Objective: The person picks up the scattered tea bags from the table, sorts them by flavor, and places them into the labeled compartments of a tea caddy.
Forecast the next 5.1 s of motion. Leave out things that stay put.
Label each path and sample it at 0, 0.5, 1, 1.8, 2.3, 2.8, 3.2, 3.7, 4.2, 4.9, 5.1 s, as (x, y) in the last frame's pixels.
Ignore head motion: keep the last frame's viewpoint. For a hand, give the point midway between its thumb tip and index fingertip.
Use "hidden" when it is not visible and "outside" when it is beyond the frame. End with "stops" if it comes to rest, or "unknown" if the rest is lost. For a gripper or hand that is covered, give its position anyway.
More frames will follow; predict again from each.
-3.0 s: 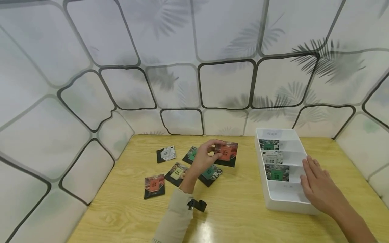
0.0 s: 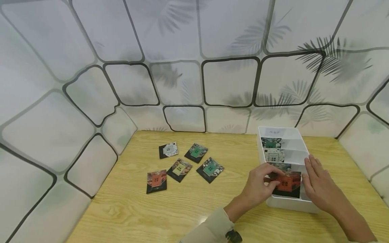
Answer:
teal and black tea bag: (210, 170) (210, 170) (210, 170) (210, 170) (210, 170) (210, 170) (213, 170) (214, 170) (216, 168) (223, 164) (226, 163)
left hand: (281, 178) (280, 179) (273, 174) (236, 158) (224, 159) (217, 162) (215, 169) (216, 166) (217, 162) (222, 158) (226, 157)

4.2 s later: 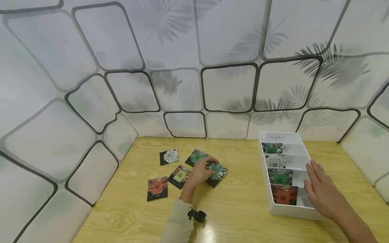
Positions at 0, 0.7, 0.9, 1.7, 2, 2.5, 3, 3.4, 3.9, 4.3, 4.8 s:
teal and black tea bag: (215, 173) (222, 170) (225, 169) (241, 158) (246, 151) (257, 142) (268, 137) (272, 136) (274, 141) (274, 143) (273, 148)
left hand: (217, 167) (223, 164) (226, 163) (240, 152) (245, 145) (255, 137) (265, 132) (269, 132) (271, 137) (271, 141) (268, 141)

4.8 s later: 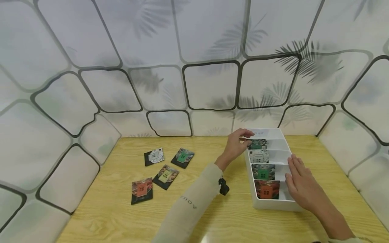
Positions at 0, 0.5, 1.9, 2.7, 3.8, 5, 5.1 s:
left hand: (252, 138) (248, 142) (208, 145) (190, 148) (184, 156) (186, 151) (187, 151)

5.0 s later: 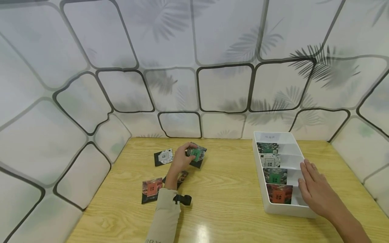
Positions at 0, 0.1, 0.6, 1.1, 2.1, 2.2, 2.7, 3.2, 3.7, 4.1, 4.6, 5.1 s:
green and black tea bag: (196, 155) (197, 155) (204, 153) (214, 153) (238, 158) (242, 159) (257, 160) (273, 161) (278, 168) (277, 171) (276, 176) (276, 176)
left hand: (197, 152) (198, 152) (205, 150) (214, 150) (236, 153) (240, 154) (255, 154) (270, 156) (276, 162) (275, 167) (272, 165) (264, 167)

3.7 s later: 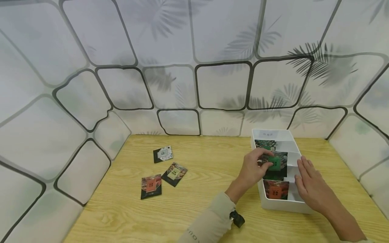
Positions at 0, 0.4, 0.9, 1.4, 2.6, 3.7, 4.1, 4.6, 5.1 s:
green and black tea bag: (275, 165) (274, 168) (273, 173) stops
left hand: (273, 159) (272, 163) (269, 162) (261, 164) (229, 166) (187, 164) (178, 169) (178, 171) (182, 168)

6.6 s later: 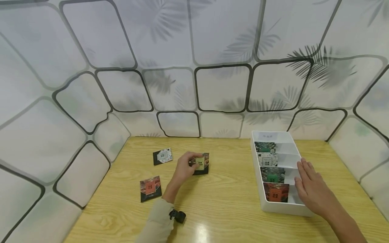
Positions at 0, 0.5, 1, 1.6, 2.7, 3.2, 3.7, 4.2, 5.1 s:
yellow and black tea bag: (199, 163) (212, 157) (227, 149) (243, 143) (260, 129) (264, 129) (265, 133) (264, 138) (264, 138)
left hand: (201, 160) (212, 154) (226, 147) (240, 140) (258, 126) (261, 127) (262, 130) (261, 133) (249, 137)

